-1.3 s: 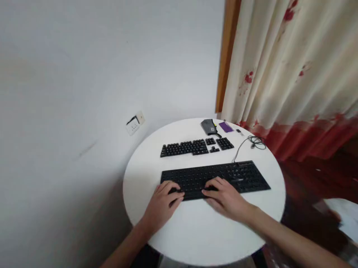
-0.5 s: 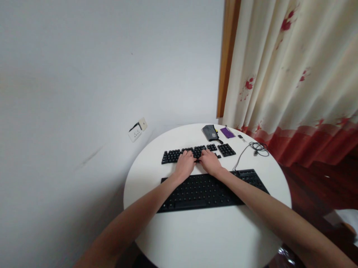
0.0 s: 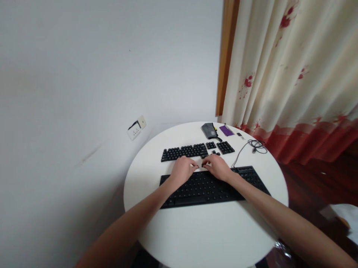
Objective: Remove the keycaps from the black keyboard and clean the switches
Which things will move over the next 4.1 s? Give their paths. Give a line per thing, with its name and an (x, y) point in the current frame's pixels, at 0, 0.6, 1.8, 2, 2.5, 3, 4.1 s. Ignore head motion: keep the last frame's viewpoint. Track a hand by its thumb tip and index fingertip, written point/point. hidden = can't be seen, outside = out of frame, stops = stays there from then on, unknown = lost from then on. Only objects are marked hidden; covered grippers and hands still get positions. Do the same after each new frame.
black keycap: (198, 167) (209, 197) (208, 198) (208, 198) (208, 198) hidden hidden
black keycap: (203, 165) (215, 195) (215, 197) (215, 197) (215, 197) hidden hidden
black keycap: hidden hidden hidden (203, 157) (204, 161) (221, 193) (222, 198)
black keycap: hidden (208, 156) (208, 156) (208, 156) (207, 161) (226, 185) (228, 196)
left hand: (198, 167)/(199, 167) (210, 195)/(212, 197) (202, 159)/(203, 157) (203, 157)/(203, 155) (204, 160)/(202, 161) (223, 193)/(224, 193) (226, 203)/(224, 199)
right hand: (204, 166)/(203, 166) (217, 196)/(214, 197) (213, 161)/(209, 158) (210, 156)/(208, 156) (209, 160)/(208, 162) (228, 185)/(227, 185) (231, 199)/(228, 198)

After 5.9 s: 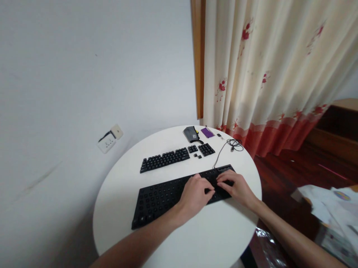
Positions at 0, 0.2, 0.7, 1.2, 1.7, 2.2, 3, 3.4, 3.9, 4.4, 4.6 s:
black keycap: (218, 182) (222, 191) (220, 194) (221, 196) (220, 194) hidden hidden hidden hidden hidden hidden
black keycap: (196, 155) (196, 155) (196, 155) (196, 155) (196, 155) (196, 154) (218, 187) (219, 187) (219, 187) (218, 188) hidden
black keycap: (200, 157) (200, 157) (200, 157) (200, 157) (200, 157) (199, 156) (225, 192) stops
left hand: (214, 190)/(216, 191) (217, 195)/(220, 197) (218, 196)/(218, 199) (218, 199)/(218, 201) (196, 155)/(196, 154) (195, 153)/(197, 155) (219, 188)/(221, 189) (221, 189)/(222, 191) (220, 190)/(222, 192) (219, 191)/(220, 195) (210, 166)/(212, 164)
right hand: (218, 182)/(218, 184) (222, 194)/(221, 195) (222, 195)/(221, 199) (223, 197)/(221, 199) (208, 160)/(205, 159) (199, 156)/(199, 158) (226, 193)/(225, 194) (226, 194)/(223, 196) (227, 193)/(224, 196) (229, 197)/(226, 199) (226, 169)/(221, 167)

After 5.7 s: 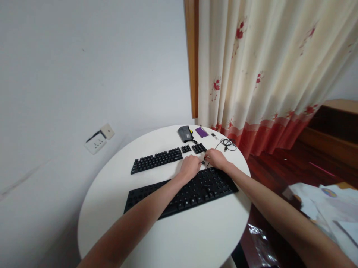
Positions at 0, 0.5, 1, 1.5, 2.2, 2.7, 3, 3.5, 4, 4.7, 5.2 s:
wide black keycap: (202, 162) (224, 188) (224, 192) (225, 190) (226, 192) hidden hidden hidden hidden hidden hidden
black keycap: (205, 158) (228, 175) (230, 188) (230, 188) (231, 190) hidden hidden hidden hidden hidden hidden
long black keycap: hidden (206, 151) (206, 151) (206, 151) (206, 151) (206, 150) (207, 150) (234, 181) (233, 184) (233, 188) (235, 189)
left hand: (201, 163)/(201, 165) (225, 191)/(225, 187) (225, 193)/(225, 192) (225, 190)/(224, 194) (219, 182)/(222, 176) (170, 167)/(176, 166) (164, 168)/(169, 167) (165, 170)/(171, 169) (166, 170)/(172, 169) (146, 162)/(152, 161) (128, 171)/(131, 169)
right hand: (207, 158)/(205, 159) (229, 174)/(227, 175) (232, 189)/(229, 191) (234, 189)/(230, 193) (238, 172)/(233, 171) (207, 151)/(207, 150) (211, 151)/(209, 150) (238, 183)/(237, 182) (234, 186)/(232, 185) (245, 191)/(235, 186) (181, 175)/(177, 173)

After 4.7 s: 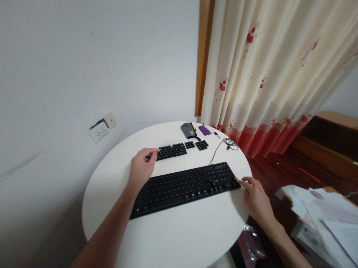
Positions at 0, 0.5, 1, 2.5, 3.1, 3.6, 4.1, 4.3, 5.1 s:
wide black keycap: (139, 163) (139, 163) (137, 166) (133, 210) stops
black keycap: hidden (145, 164) (146, 163) (147, 204) (145, 205) (145, 205) (145, 205) (145, 205) hidden
black keycap: hidden hidden hidden hidden hidden hidden hidden (151, 163) (160, 173)
black keycap: hidden hidden hidden hidden hidden hidden hidden (154, 163) (163, 173)
left hand: (156, 153)/(161, 152) (133, 161)/(136, 160) (140, 167)/(142, 164) (133, 211)/(141, 206) (132, 214)/(140, 207) (142, 170)/(146, 166) (153, 165)/(156, 163) (152, 164)/(155, 161) (158, 173)/(161, 173)
right hand: (247, 187)/(237, 182) (190, 167)/(185, 165) (147, 165)/(147, 166) (148, 205)/(144, 209) (144, 209)/(146, 212) (147, 199)/(145, 202) (149, 196)/(149, 203) (150, 195)/(150, 201) (162, 178)/(157, 172)

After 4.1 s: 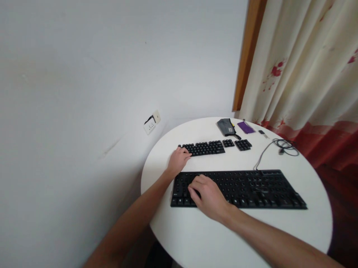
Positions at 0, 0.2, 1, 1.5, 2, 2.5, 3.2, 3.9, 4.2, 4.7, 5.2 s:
black keycap: hidden (188, 156) (198, 168) (191, 176) (190, 186) (192, 193) (191, 195) (191, 197) hidden hidden hidden
black keycap: hidden (191, 156) (202, 168) (195, 175) (199, 181) (195, 192) (196, 194) (195, 196) hidden hidden hidden
left hand: (190, 157)/(192, 156) (190, 157)/(192, 155) (197, 168)/(199, 167) (190, 179)/(192, 176) (188, 191)/(193, 188) (191, 195)/(194, 194) (191, 196)/(193, 199) (187, 203)/(193, 201) (187, 196)/(191, 200) (196, 156)/(198, 153) (194, 160)/(197, 157)
right hand: (190, 188)/(190, 194) (191, 187)/(190, 193) (201, 173)/(196, 167) (197, 176)/(193, 174) (199, 182)/(199, 183) (196, 194)/(195, 195) (198, 195)/(197, 198) (195, 202)/(196, 202) (187, 211)/(193, 202) (194, 187)/(198, 191) (196, 184)/(199, 190)

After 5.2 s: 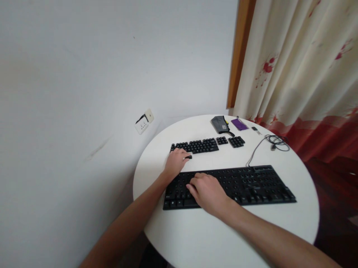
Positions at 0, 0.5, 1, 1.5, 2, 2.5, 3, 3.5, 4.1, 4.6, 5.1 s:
black keycap: (187, 157) (189, 158) (190, 183) (196, 194) (195, 194) (195, 194) (194, 195) hidden hidden hidden hidden
black keycap: (190, 157) (192, 159) (194, 183) (199, 192) (199, 193) (199, 193) (199, 194) hidden hidden hidden hidden
black keycap: hidden hidden hidden hidden hidden hidden hidden hidden (194, 153) (198, 156) (204, 173)
black keycap: hidden hidden hidden hidden hidden hidden hidden hidden (197, 153) (201, 157) (207, 173)
left hand: (188, 159)/(191, 156) (192, 161)/(194, 159) (191, 187)/(194, 183) (198, 197)/(198, 195) (196, 195)/(199, 196) (194, 201)/(199, 197) (192, 168)/(195, 164) (197, 154)/(199, 152) (197, 156)/(198, 152) (201, 159)/(201, 157) (204, 175)/(205, 173)
right hand: (189, 184)/(193, 189) (200, 170)/(198, 168) (197, 183)/(195, 186) (201, 192)/(199, 195) (201, 194)/(200, 197) (200, 197)/(202, 201) (201, 179)/(201, 185) (205, 174)/(204, 179) (205, 174)/(203, 179) (208, 170)/(204, 168) (208, 173)/(208, 174)

